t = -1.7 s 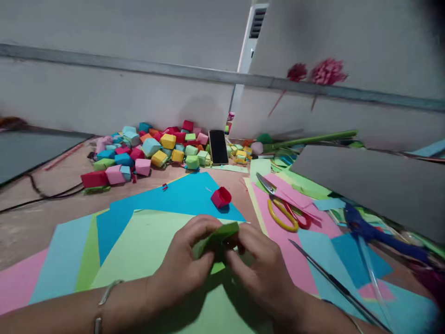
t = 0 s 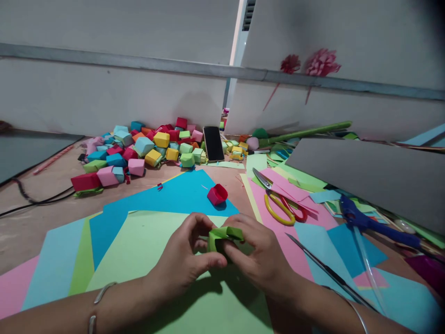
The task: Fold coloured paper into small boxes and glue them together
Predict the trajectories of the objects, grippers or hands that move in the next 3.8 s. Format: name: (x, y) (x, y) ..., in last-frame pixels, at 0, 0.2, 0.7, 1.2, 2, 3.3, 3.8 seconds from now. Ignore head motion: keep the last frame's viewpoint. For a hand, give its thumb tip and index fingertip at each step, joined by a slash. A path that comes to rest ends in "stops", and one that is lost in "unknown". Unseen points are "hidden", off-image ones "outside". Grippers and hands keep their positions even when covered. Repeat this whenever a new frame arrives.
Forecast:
green paper box: (224, 238) (226, 244) (228, 253) (225, 251) (228, 269) (225, 204) (222, 231)
left hand: (228, 258)/(214, 232) (217, 231)/(218, 232) (221, 240)/(216, 239) (218, 235)/(215, 237) (227, 243)/(241, 262) (237, 319)/(247, 308) (209, 240)/(221, 233)
right hand: (228, 241)/(222, 246) (231, 236)/(222, 241) (229, 236)/(222, 241) (244, 240)/(233, 250) (234, 248)/(232, 258) (238, 207)/(234, 204) (230, 234)/(224, 225)

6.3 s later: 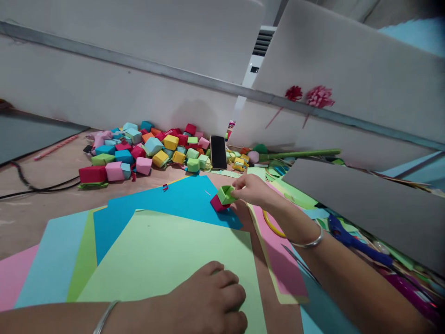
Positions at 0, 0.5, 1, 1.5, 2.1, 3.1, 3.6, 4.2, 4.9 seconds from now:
green paper box: (226, 195) (207, 195) (199, 208) stops
red paper box: (218, 203) (218, 203) (218, 203) (231, 247) (224, 265) (223, 261) (221, 263) (224, 260) (217, 239)
left hand: outside/(242, 325) (245, 332)/(239, 321) (243, 333)/(240, 322) (232, 248)/(222, 244) (223, 256)/(232, 249) (215, 254)/(224, 220) (215, 256)/(224, 224) (222, 253)/(227, 253) (210, 227)/(218, 221)
right hand: (236, 194)/(242, 197) (217, 192)/(222, 197) (220, 193)/(213, 189) (238, 235)/(234, 241) (234, 254)/(235, 265) (232, 245)/(231, 261) (234, 245)/(234, 262) (236, 240)/(235, 258) (233, 231)/(230, 225)

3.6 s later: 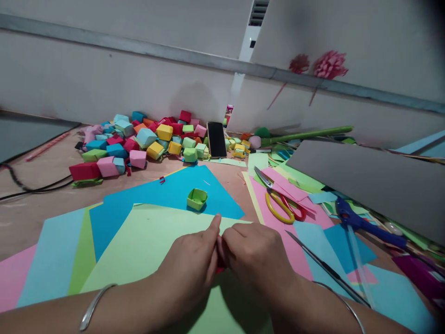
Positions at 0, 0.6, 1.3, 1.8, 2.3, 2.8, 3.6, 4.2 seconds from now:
green paper box: (197, 199) (197, 199) (197, 199) (197, 199) (197, 199) (197, 199) (215, 201) (217, 208)
red paper box: (220, 255) (223, 252) (216, 230) (210, 230) (218, 219) (229, 202) (219, 214) (223, 216)
left hand: (214, 248)/(223, 215) (221, 244)/(227, 244) (207, 219)/(217, 211) (213, 222)/(221, 224) (220, 225)/(221, 226) (190, 204)/(198, 186) (209, 208)/(211, 200) (214, 216)/(214, 219)
right hand: (234, 235)/(234, 253) (235, 231)/(235, 249) (231, 223)/(228, 216) (217, 241)/(207, 205) (219, 232)/(214, 197) (223, 213)/(223, 195) (214, 223)/(219, 212) (211, 224)/(218, 213)

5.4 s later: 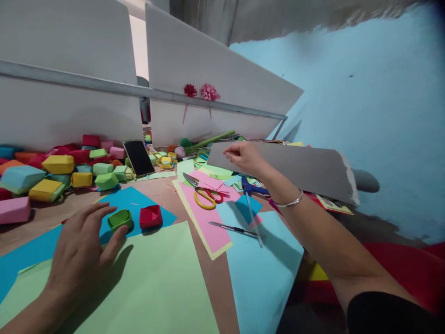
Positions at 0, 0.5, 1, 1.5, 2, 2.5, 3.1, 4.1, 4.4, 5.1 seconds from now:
folded pink paper strip: (207, 180) (205, 178) (132, 249) outside outside outside outside (148, 312) (153, 300) (158, 300)
slim metal knife: (235, 229) (235, 229) (235, 229) (235, 229) (235, 229) (232, 234) (201, 291) (199, 293) (200, 292) (204, 294)
right hand: (226, 155)/(222, 157) (209, 186)/(211, 181) (169, 242)/(167, 247) (147, 303)/(138, 306) (192, 296)/(182, 271) (241, 234)/(234, 238) (214, 305)/(202, 303) (207, 302)/(197, 303) (208, 301)/(202, 309) (213, 298)/(206, 309)

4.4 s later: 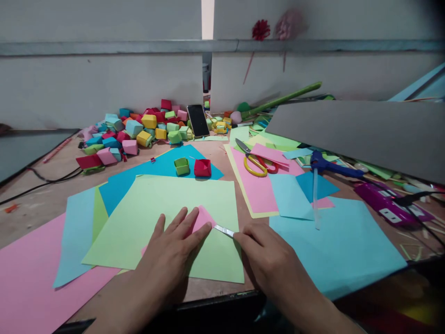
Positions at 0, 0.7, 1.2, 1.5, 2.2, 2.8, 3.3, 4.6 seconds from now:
folded pink paper strip: (198, 223) (201, 225) (202, 225) (201, 226) (199, 225) (188, 236) (177, 182) (193, 211)
slim metal knife: (235, 236) (239, 237) (239, 232) (233, 228) (270, 200) stops
left hand: (183, 246)/(210, 224) (176, 271)/(213, 229) (177, 275)/(213, 230) (178, 271)/(213, 230) (178, 270)/(214, 228) (167, 246)/(174, 228) (141, 174)/(148, 188) (175, 223)/(171, 234)
right hand: (241, 243)/(234, 246) (247, 241)/(238, 247) (242, 234)/(233, 238) (236, 231)/(230, 235) (273, 201)/(271, 208) (206, 219)/(200, 220) (207, 186)/(202, 193) (214, 201)/(219, 207)

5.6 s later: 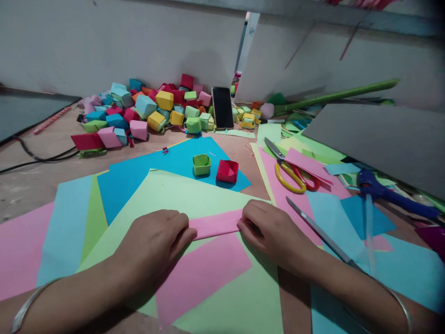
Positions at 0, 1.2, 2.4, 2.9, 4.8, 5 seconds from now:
folded pink paper strip: (214, 225) (217, 229) (213, 223) (214, 221) (223, 225) (224, 225)
left hand: (191, 228)/(177, 241) (193, 240)/(188, 247) (182, 219)/(189, 219) (185, 215)/(187, 216) (191, 232)/(209, 238) (204, 237)/(215, 237)
right hand: (244, 219)/(252, 231) (246, 233)/(246, 241) (245, 219)/(239, 226) (244, 219)/(246, 229) (245, 216)/(246, 226) (244, 215)/(247, 224)

